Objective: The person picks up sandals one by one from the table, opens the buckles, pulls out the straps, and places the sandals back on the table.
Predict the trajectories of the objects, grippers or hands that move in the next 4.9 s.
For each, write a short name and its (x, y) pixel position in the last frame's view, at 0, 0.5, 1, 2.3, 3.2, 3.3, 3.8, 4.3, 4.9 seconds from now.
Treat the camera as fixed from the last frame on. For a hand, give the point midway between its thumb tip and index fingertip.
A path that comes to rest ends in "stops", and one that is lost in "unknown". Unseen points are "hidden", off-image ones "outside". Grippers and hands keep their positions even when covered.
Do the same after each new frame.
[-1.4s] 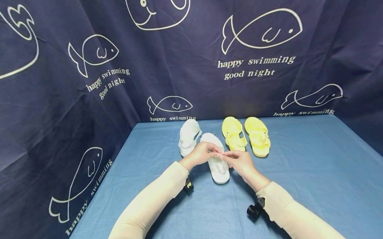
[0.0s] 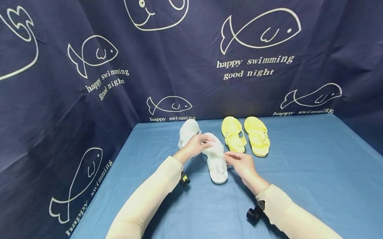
left hand: (218, 144) (216, 142) (216, 140) (213, 137) (214, 139) (214, 140) (210, 145) (206, 151) (210, 166)
right hand: (228, 154) (228, 155) (227, 156) (227, 156) (226, 156) (226, 157) (227, 157) (231, 165) (228, 169)

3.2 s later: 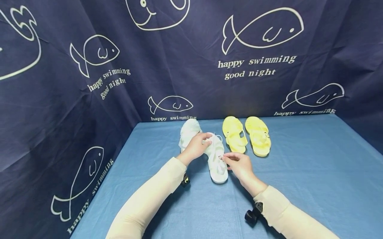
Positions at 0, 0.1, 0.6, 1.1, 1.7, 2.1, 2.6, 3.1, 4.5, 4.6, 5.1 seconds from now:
white sandal: (215, 157) (216, 158) (215, 158) (215, 158) (215, 158) (215, 158) (215, 158) (214, 156) (213, 149) stops
left hand: (215, 139) (215, 140) (211, 145) (207, 151) (210, 165) (214, 171) (215, 171) (214, 169) (212, 162) (212, 161) (212, 158)
right hand: (227, 156) (227, 157) (228, 157) (232, 165) (229, 169) (227, 171) (226, 172) (226, 171) (223, 163) (223, 162) (223, 159)

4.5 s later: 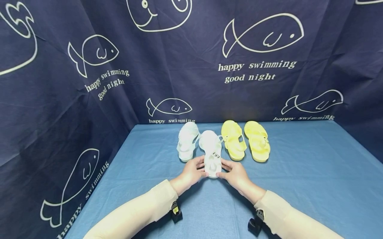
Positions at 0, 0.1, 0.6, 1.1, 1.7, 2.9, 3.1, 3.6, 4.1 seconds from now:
white sandal: (212, 153) (212, 153) (212, 151) (212, 148) (211, 147) (212, 143) stops
left hand: (211, 166) (211, 165) (210, 162) (209, 159) (209, 157) (209, 153) stops
right hand: (222, 167) (222, 166) (222, 163) (222, 161) (222, 158) (222, 154) unknown

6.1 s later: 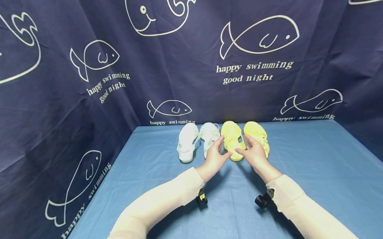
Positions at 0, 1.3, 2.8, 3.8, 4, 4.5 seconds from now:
yellow sandal: (233, 141) (233, 141) (234, 146) (236, 154) (236, 155) (238, 160)
left hand: (231, 144) (234, 148) (234, 154) (236, 162) (236, 164) (236, 169)
right hand: (246, 141) (244, 148) (247, 155) (250, 164) (251, 166) (252, 171)

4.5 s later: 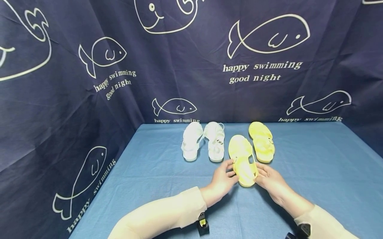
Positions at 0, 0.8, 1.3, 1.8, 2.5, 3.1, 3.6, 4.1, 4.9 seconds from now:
right hand: (258, 172) (259, 178) (262, 172) (265, 155) (248, 149) (244, 159) (242, 168) (243, 170) (241, 173)

